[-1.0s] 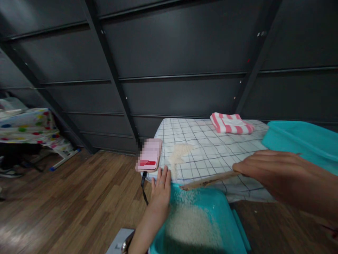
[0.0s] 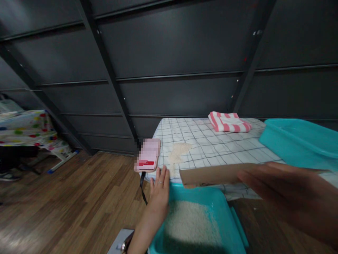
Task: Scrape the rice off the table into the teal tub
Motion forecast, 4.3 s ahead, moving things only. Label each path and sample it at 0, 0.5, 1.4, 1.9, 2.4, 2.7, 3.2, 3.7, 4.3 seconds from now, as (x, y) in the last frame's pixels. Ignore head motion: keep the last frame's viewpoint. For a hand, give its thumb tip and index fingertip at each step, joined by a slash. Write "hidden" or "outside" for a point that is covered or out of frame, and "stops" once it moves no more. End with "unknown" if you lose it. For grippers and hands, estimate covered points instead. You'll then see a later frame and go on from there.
brown cardboard piece: (222, 170) (218, 166) (210, 161) (230, 167) (223, 165) (201, 158) (207, 158) (206, 157) (208, 152)
left hand: (159, 198)/(168, 172) (158, 197)/(166, 169) (159, 201)/(163, 167) (158, 199)/(163, 167) (159, 200)/(161, 167) (161, 200)/(161, 169) (162, 199)/(161, 167) stops

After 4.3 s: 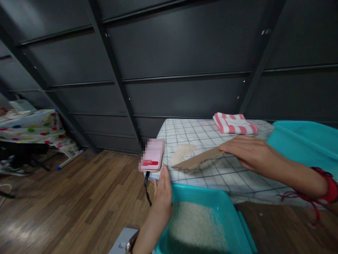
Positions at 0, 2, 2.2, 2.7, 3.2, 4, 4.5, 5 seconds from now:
brown cardboard piece: (214, 154) hidden hidden hidden hidden (188, 142) (182, 140) (185, 132)
pile of white rice: (183, 152) (183, 152) (183, 152) (183, 152) (183, 152) (184, 159) (182, 158) (185, 156)
left hand: (164, 200)/(166, 166) (165, 199)/(168, 171) (165, 197)/(168, 170) (164, 188)/(169, 169) (164, 197)/(168, 170) (165, 200)/(171, 173) stops

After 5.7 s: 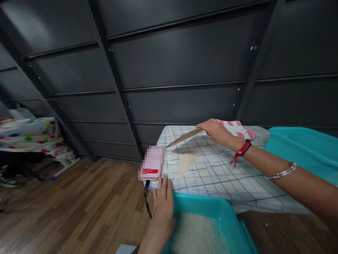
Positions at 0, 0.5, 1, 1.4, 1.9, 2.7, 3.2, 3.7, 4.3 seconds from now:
brown cardboard piece: (190, 134) (202, 144) (200, 156) (202, 166) (225, 184) (238, 179) (233, 178) (229, 176) (206, 171)
left hand: (163, 212)/(169, 181) (164, 213)/(169, 181) (163, 211)/(170, 181) (164, 210)/(170, 180) (164, 209)/(169, 180) (163, 213)/(169, 181) (163, 210)/(170, 180) (162, 212)/(166, 178) (164, 213)/(164, 177)
right hand: (207, 131)/(196, 130) (215, 140)/(203, 140) (213, 152)/(201, 152) (219, 159)/(202, 162) (253, 180)/(237, 195) (263, 184)/(244, 189) unknown

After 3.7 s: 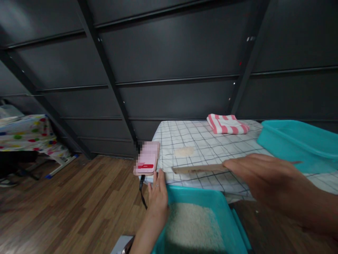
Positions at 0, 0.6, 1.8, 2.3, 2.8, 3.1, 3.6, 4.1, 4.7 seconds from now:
brown cardboard piece: (221, 168) (199, 164) hidden hidden (231, 167) (212, 140) (202, 141) (203, 138) (199, 139)
left hand: (158, 204)/(162, 172) (159, 205)/(159, 171) (158, 201)/(169, 175) stops
right hand: (241, 173)/(220, 173) (214, 159)/(202, 162) unknown

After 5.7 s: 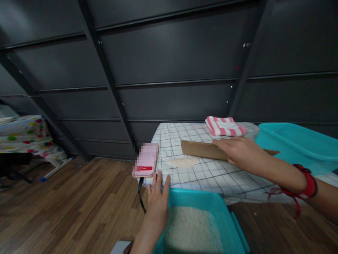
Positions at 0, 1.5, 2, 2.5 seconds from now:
brown cardboard piece: (215, 151) (233, 183) (242, 179) hidden
pile of white rice: (183, 162) (179, 169) (176, 169) (176, 169)
right hand: (227, 150)/(214, 148) (262, 181)/(242, 193) (270, 187)/(247, 189) unknown

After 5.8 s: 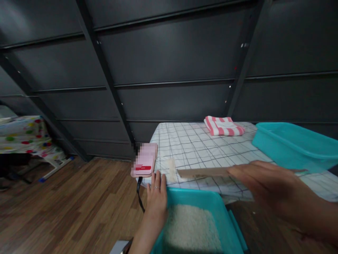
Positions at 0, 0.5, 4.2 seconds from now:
brown cardboard piece: (223, 172) (226, 166) hidden
right hand: (247, 179)/(228, 179) (248, 169)/(229, 170) unknown

